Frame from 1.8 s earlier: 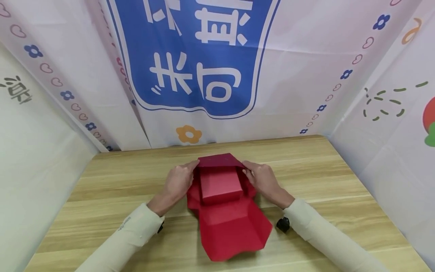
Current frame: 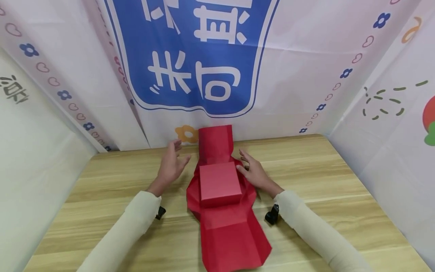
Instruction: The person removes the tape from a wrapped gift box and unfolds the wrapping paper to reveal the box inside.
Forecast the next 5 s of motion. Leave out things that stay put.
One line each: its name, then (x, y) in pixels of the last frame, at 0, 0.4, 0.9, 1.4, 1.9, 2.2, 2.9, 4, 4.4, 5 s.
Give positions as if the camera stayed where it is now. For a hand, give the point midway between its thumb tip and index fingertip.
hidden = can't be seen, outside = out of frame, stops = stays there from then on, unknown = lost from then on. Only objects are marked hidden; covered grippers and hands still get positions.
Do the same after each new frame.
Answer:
left hand: (181, 149) (190, 172) (191, 173) (187, 170) (194, 181) (195, 179) (191, 185) (196, 194) (194, 211) (192, 212)
right hand: (232, 157) (235, 164) (234, 172) (233, 174) (233, 181) (233, 184) (235, 182) (236, 186) (243, 202) (244, 205)

